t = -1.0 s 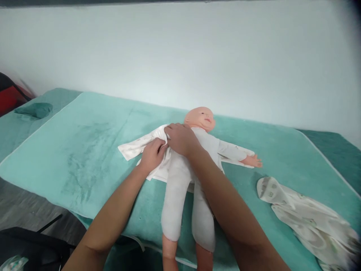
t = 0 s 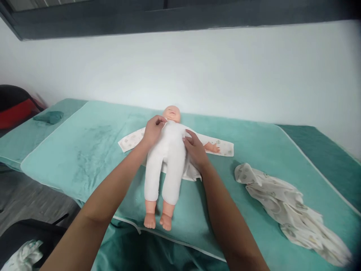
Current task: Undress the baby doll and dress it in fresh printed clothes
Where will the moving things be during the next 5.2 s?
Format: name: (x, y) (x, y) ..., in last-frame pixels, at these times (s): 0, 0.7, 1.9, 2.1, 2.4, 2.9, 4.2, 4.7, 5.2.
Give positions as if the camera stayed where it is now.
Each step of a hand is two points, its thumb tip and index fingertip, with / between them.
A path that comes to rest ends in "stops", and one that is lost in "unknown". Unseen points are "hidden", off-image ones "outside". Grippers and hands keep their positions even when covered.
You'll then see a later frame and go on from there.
baby doll with white cloth body: hidden (167, 150) (167, 150) (167, 150) (167, 149) (164, 148) (165, 155) (156, 142) (161, 153)
white printed baby shirt: (166, 147) (160, 138) (162, 144) (162, 144) (163, 144) (161, 144) (183, 158) (176, 151) (169, 142)
left hand: (164, 124)/(167, 124) (151, 148)/(150, 148) (125, 142)/(126, 134) (118, 142)/(122, 133) (112, 146)/(114, 135) (113, 143)/(116, 137) (186, 128)/(194, 126) (186, 133)/(189, 126) (169, 120)/(174, 121)

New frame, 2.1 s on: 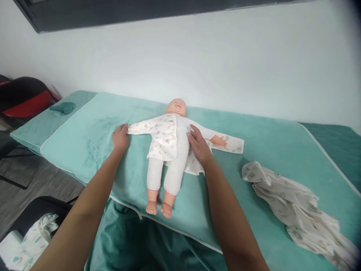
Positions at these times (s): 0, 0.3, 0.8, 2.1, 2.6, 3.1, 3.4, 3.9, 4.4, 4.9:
baby doll with white cloth body: (171, 143) (171, 142) (169, 141) (169, 148) (161, 135) (165, 146) stops
white printed baby shirt: (168, 138) (168, 137) (166, 137) (186, 153) (180, 145) (172, 136) (171, 140) (170, 139) (165, 139) (165, 138)
left hand: (124, 133)/(128, 125) (118, 137)/(121, 127) (119, 135)/(122, 129) (192, 122)/(201, 120) (192, 127)/(196, 120) (175, 112)/(180, 114) (154, 121)/(159, 119) (125, 133)/(130, 124) (120, 136)/(125, 129) (121, 134)/(126, 132)
right hand: (187, 133)/(189, 125) (215, 130)/(212, 128) (224, 132)/(225, 130) (200, 138)/(208, 140) unknown

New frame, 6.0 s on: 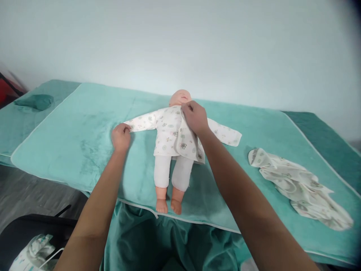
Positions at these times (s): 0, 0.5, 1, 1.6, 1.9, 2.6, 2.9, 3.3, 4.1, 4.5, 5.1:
baby doll with white cloth body: (176, 139) (176, 139) (176, 139) (176, 139) (176, 139) (183, 126) (186, 126) (202, 138) stops
white printed baby shirt: (178, 133) (178, 132) (177, 132) (176, 131) (177, 131) (183, 120) (186, 120) (194, 125) stops
white printed baby pants: (298, 187) (298, 187) (298, 187) (298, 187) (298, 187) (298, 187) (298, 187) (298, 187) (251, 177) (199, 169) (245, 169)
left hand: (125, 131)/(131, 129) (125, 131)/(131, 129) (133, 131)/(136, 130) (148, 135)/(145, 147) (152, 132)/(154, 134) (167, 119)/(164, 114) (161, 124)/(164, 123) (165, 140)/(165, 136) (176, 164)/(176, 158) (211, 215)/(185, 153) unknown
right hand: (185, 105)/(184, 111) (196, 144)/(195, 144) (200, 139)/(196, 143) (204, 139)/(200, 141) (200, 138)/(198, 139) (199, 123)/(201, 117) (199, 131)/(199, 126) (225, 159)/(224, 153) (281, 166)/(260, 160) (226, 171)/(225, 149) (230, 238)/(241, 204)

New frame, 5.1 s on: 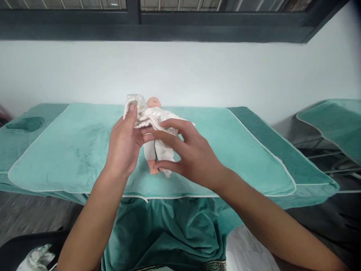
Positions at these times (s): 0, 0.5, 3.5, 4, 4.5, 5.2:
white printed baby pants: (153, 124) (160, 145) (149, 156) (156, 151) (157, 162) (160, 177)
left hand: (136, 98)/(150, 106) (163, 139)/(156, 120) (148, 135)/(146, 127) (161, 144)/(160, 138) (161, 151)/(163, 149) (159, 165)/(162, 165)
right hand: (157, 153)/(156, 137) (158, 119)/(161, 120) unknown

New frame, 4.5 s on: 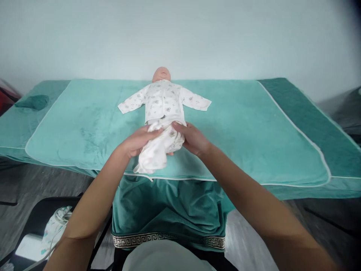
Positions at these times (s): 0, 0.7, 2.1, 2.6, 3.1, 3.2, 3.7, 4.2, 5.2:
white printed baby pants: (160, 145) (164, 160) (172, 139) (168, 134) (167, 133) (167, 132) (163, 132) (165, 133) (166, 126)
left hand: (165, 132)/(169, 130) (164, 148)/(167, 148) (182, 130)/(183, 119) (171, 124)/(178, 110) (171, 115)/(169, 112) (168, 110)/(166, 108) (161, 110)/(158, 108) (167, 112)/(165, 112) (166, 101)/(165, 104)
right hand: (170, 127)/(165, 131) (174, 150)/(173, 150) unknown

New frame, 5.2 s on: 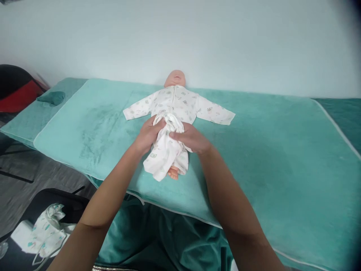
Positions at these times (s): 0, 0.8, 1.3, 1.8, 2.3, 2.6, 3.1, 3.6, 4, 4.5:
white printed baby pants: (166, 148) (168, 168) (163, 172) (160, 164) (157, 157) (155, 155) (158, 159) (157, 158) (154, 155) (160, 150)
left hand: (170, 119)/(170, 120) (161, 163)/(162, 160) (152, 173)/(150, 171) (149, 160)/(149, 160) unknown
right hand: (167, 136)/(165, 130) (165, 152)/(165, 152) (167, 153)/(165, 154) (160, 149)/(163, 151) (160, 162)/(159, 153) (159, 154)/(162, 153) (160, 150)/(158, 148) (160, 150)/(158, 148) (158, 152)/(157, 147) (163, 139)/(162, 139)

